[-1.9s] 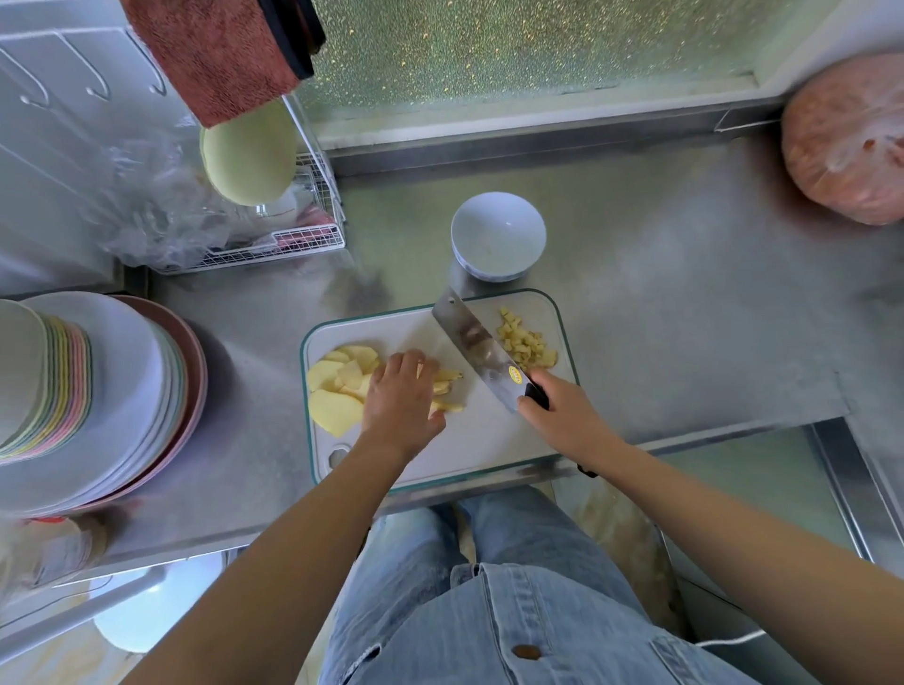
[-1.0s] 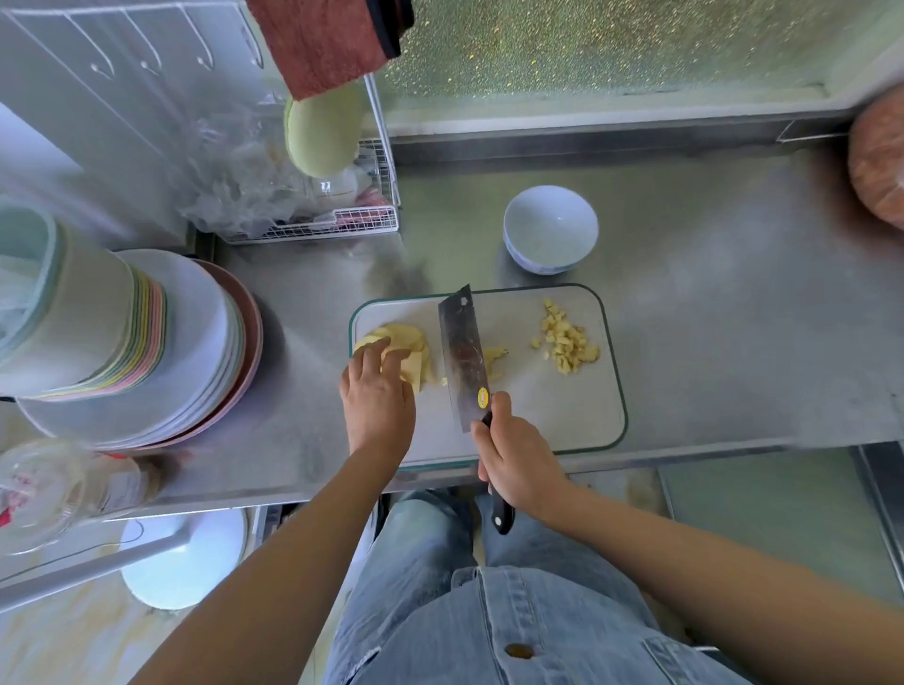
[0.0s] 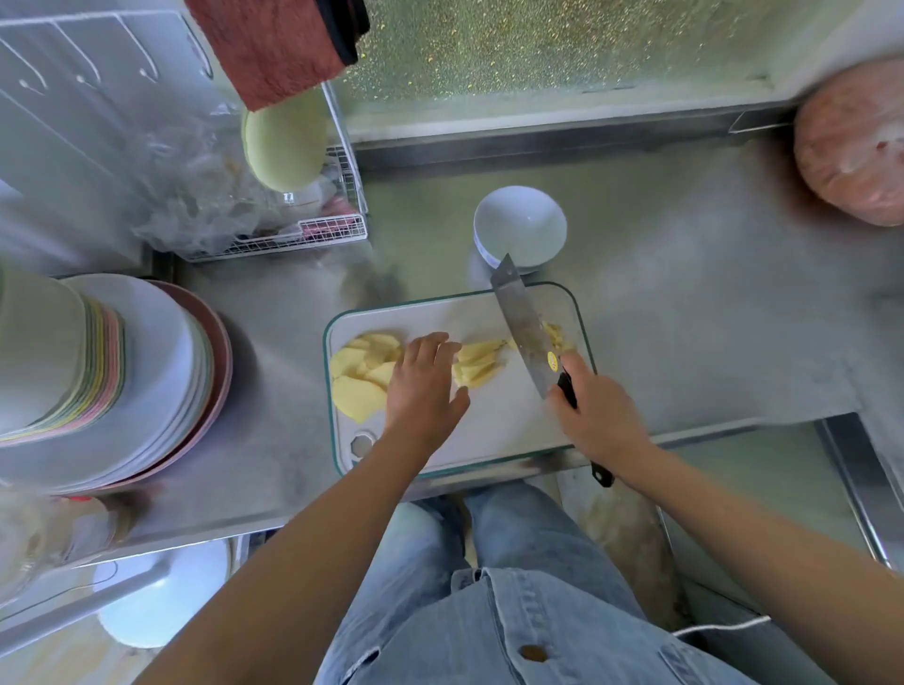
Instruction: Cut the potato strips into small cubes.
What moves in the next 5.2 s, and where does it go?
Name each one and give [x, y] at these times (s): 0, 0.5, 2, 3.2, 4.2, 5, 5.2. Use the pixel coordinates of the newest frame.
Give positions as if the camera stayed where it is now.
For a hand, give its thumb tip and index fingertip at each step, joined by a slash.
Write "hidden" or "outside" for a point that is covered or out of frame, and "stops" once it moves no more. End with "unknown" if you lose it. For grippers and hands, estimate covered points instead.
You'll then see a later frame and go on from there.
cleaver with black handle: [537, 343] [530, 359] [510, 336] [498, 354] [503, 350] [495, 360] [492, 361]
left hand: [462, 386]/[454, 344] [486, 374]/[481, 340] [469, 396]/[465, 368] [472, 391]/[470, 386] [474, 375]/[470, 370] [479, 405]/[468, 379] [479, 404]/[473, 390]
right hand: [556, 386]/[557, 373] [551, 387]/[554, 378] [527, 365]/[533, 367] [520, 381]/[519, 373] [524, 376]/[524, 369] [518, 384]/[518, 380] [514, 389]/[513, 383]

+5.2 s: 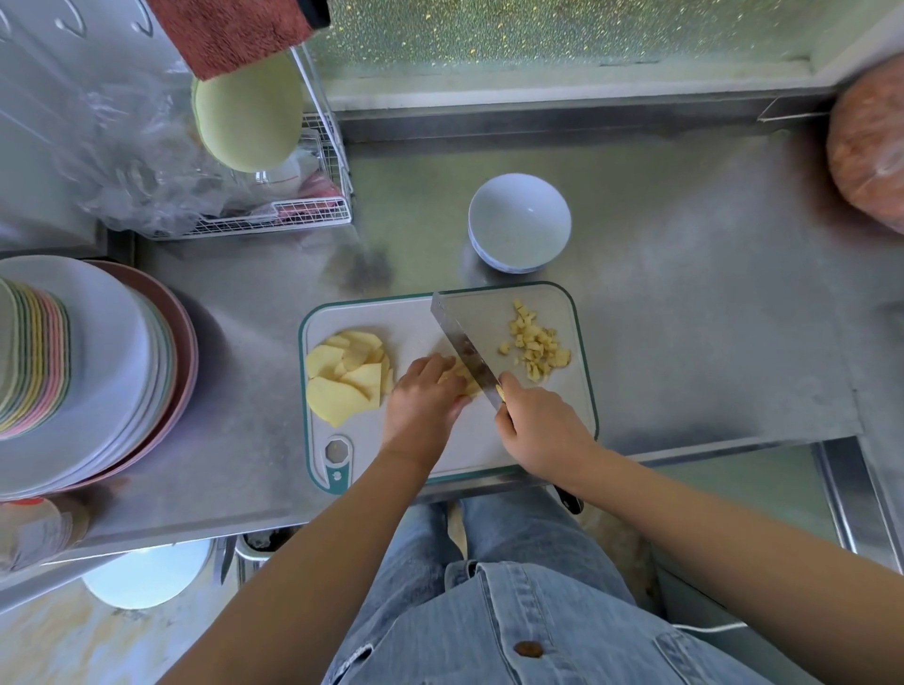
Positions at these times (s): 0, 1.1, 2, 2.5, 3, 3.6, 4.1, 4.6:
cleaver with black handle: [480, 370] [476, 371] [475, 377] [469, 370] [469, 374] [467, 370] stops
bunch of potato strips: [462, 379] [455, 374] [452, 374] [450, 370] [447, 373] [446, 372] stops
left hand: [464, 412]/[459, 398] [464, 406]/[457, 400] [457, 400]/[453, 393] [452, 402]/[447, 398] [445, 402]/[449, 391] [445, 401]/[443, 403] [447, 409]/[441, 403] [446, 409]/[440, 401]
right hand: [502, 402]/[501, 395] [494, 404]/[496, 402] [502, 410]/[502, 401] [487, 406]/[485, 380] [495, 408]/[494, 398] [489, 410]/[491, 395] [486, 412]/[490, 411] [486, 411]/[491, 412]

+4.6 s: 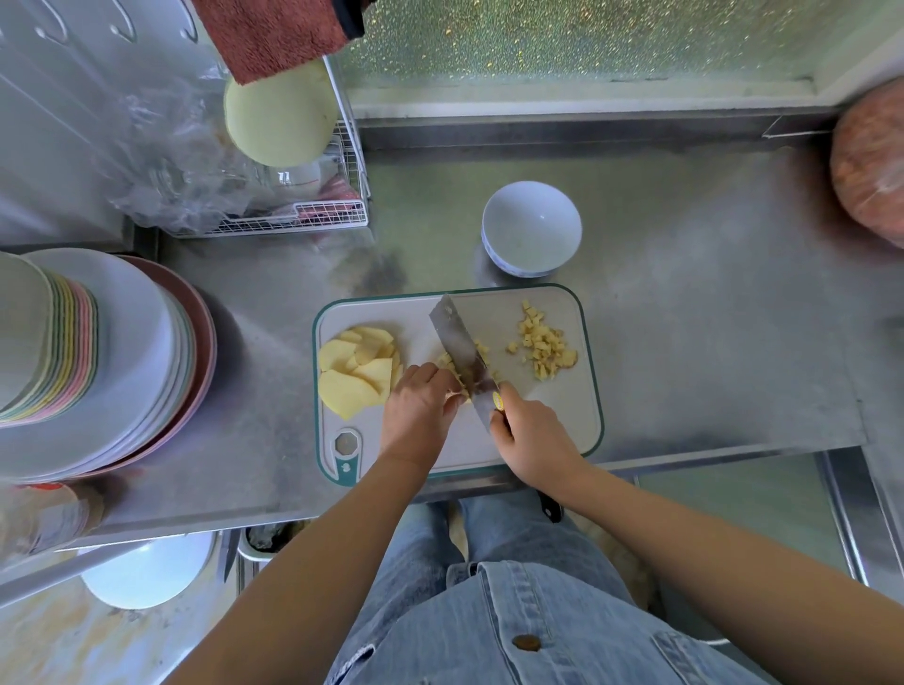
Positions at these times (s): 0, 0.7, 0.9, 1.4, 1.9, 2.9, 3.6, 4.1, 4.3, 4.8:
cleaver with black handle: [472, 370] [465, 378] [463, 375] [459, 374] [463, 368] [490, 374] [512, 378] [536, 376] [567, 372] [578, 365]
left hand: [456, 408]/[451, 401] [443, 405]/[439, 398] [443, 405]/[439, 397] [440, 401]/[437, 401] [439, 405]/[436, 404] [421, 409]/[427, 386] [413, 417]/[398, 387] [468, 394]/[464, 359] [533, 400]/[527, 366] [554, 377]/[540, 340]
right hand: [496, 411]/[500, 412] [489, 417]/[491, 413] [489, 418]/[491, 412] [491, 412]/[497, 413] [489, 410]/[493, 413] [508, 409]/[518, 414] [523, 405]/[532, 415] [543, 403]/[549, 413] [565, 394]/[570, 406] [581, 389]/[587, 402]

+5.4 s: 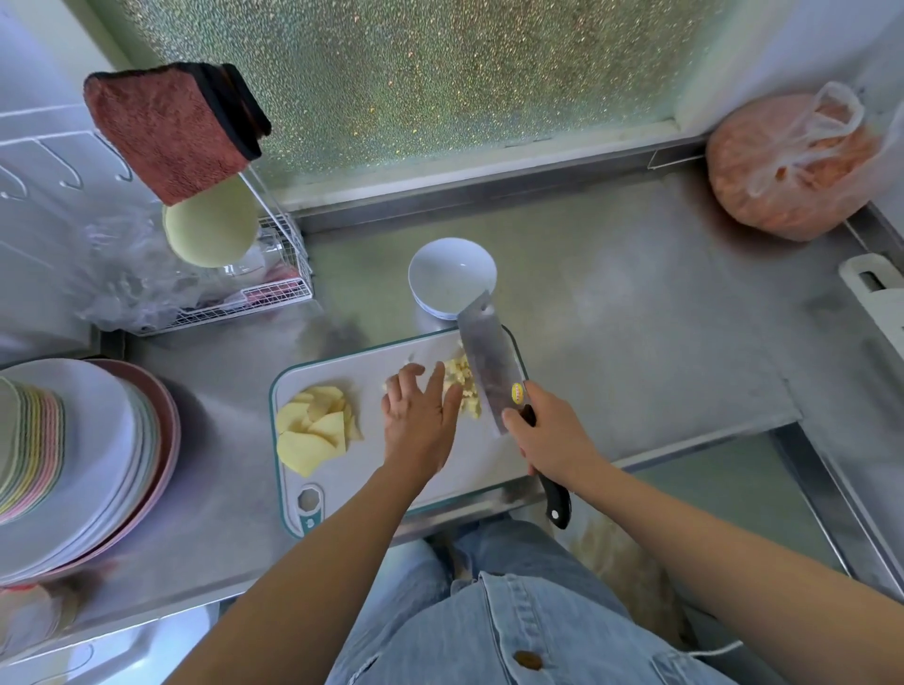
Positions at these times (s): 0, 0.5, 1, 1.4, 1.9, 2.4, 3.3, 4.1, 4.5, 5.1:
cleaver with black handle: [499, 381] [430, 407] [420, 416] [407, 411] [415, 405] [410, 413] [409, 419] [406, 409] stops
left hand: [452, 382]/[442, 370] [420, 409]/[448, 415] [392, 409]/[416, 424] [381, 407]/[400, 418] [400, 406]/[415, 410] [416, 425]/[429, 432] [406, 438]/[422, 436] [387, 414]/[412, 419] [381, 412]/[405, 418] [385, 405]/[388, 423]
right hand: [508, 407]/[520, 416] [461, 439]/[456, 417] [453, 414]/[437, 386] [451, 427]/[422, 403] [443, 426]/[442, 376] [411, 419]/[378, 409] [421, 392]/[415, 369] [459, 391]/[457, 391] [441, 414]/[420, 388] [461, 401]/[443, 399]

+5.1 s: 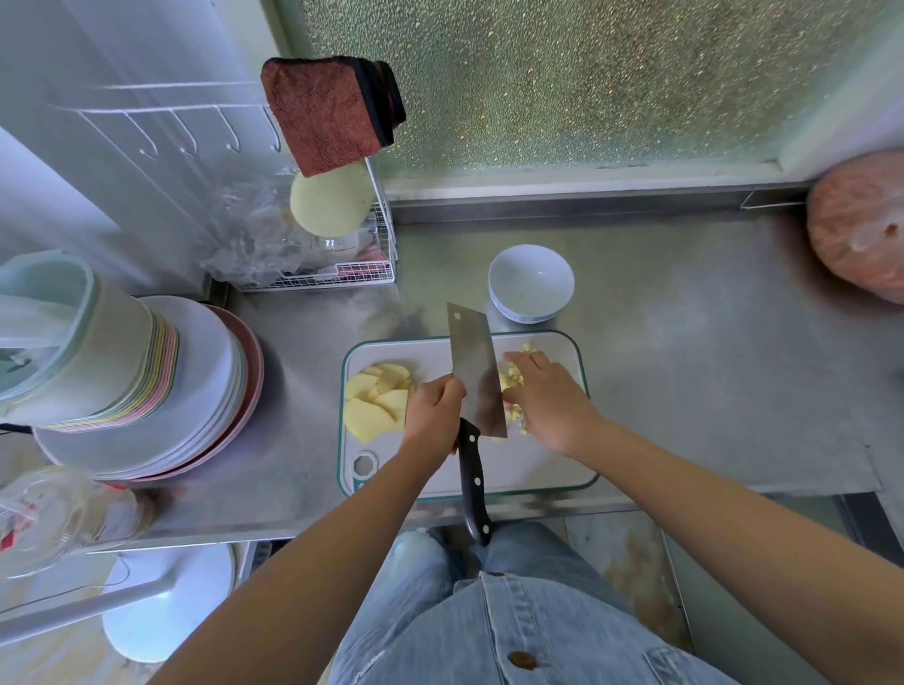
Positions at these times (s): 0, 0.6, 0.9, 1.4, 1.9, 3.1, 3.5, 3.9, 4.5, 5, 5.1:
cleaver with black handle: [477, 393] [463, 384] [472, 375] [463, 386] [466, 384] [513, 393] [511, 403] [514, 408] [511, 413] [508, 412] [504, 415]
small stack of broad potato slices: [367, 421] [367, 421] [367, 421] [363, 418] [384, 413] [439, 428] [459, 425] [469, 424] [460, 414] [474, 410] [475, 411]
left hand: [454, 388]/[456, 405] [448, 385]/[457, 403] [456, 378]/[471, 386] [364, 427]/[347, 403] [383, 415]/[360, 411] [424, 422]/[424, 420] [448, 417]/[443, 403] [472, 438]/[471, 397] [458, 432]/[452, 391] [476, 423]/[459, 402] [476, 423]/[459, 402]
right hand: [522, 401]/[504, 396] [493, 402]/[519, 419] [494, 419]/[488, 414] [479, 419]/[493, 427] [484, 419]/[499, 432] [529, 428]/[539, 440] [533, 437]/[541, 447] [538, 446]/[544, 454] [522, 451]/[533, 456] [525, 453]/[538, 459] [518, 455]/[532, 459]

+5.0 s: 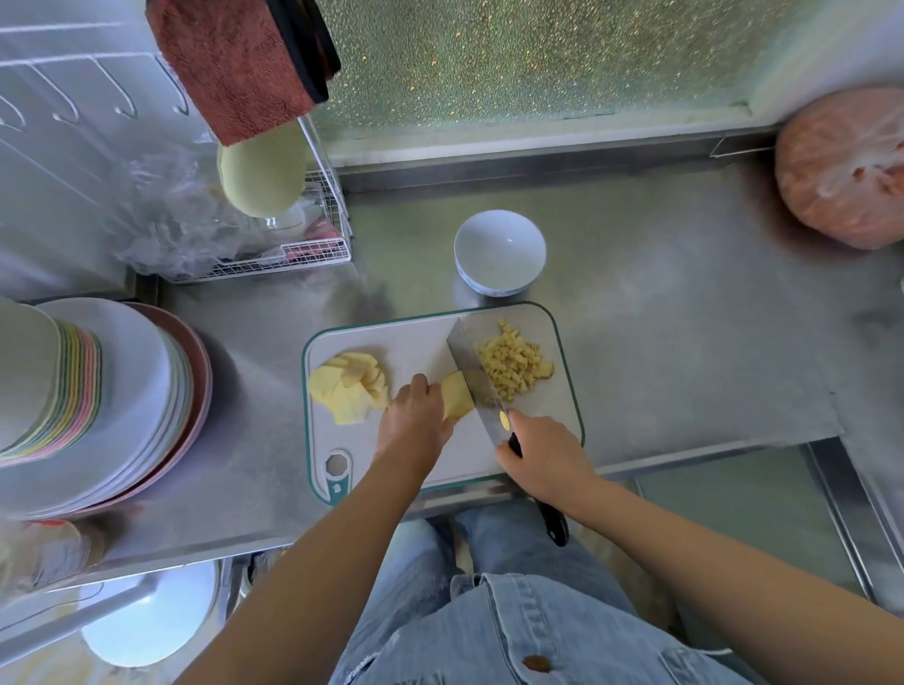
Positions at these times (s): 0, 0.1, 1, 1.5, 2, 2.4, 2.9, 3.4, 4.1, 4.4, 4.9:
cleaver with black handle: [486, 395] [482, 399] [498, 405] [490, 400] [487, 387] [483, 387] [483, 392] [478, 389] [475, 383] [473, 387] [467, 384]
left hand: [454, 408]/[433, 387] [454, 408]/[433, 387] [454, 418]/[434, 378] [443, 418]/[434, 373] [454, 409]/[423, 383] [437, 404]/[429, 404] stops
right hand: [507, 437]/[521, 443] [499, 439]/[515, 443] [518, 424]/[535, 434] [507, 428]/[524, 444] [505, 410]/[518, 421] [500, 410]/[509, 417] [504, 416]/[508, 413] [495, 417]/[495, 405] [488, 406]/[497, 406] [490, 415]/[496, 416] [480, 415]/[491, 424]

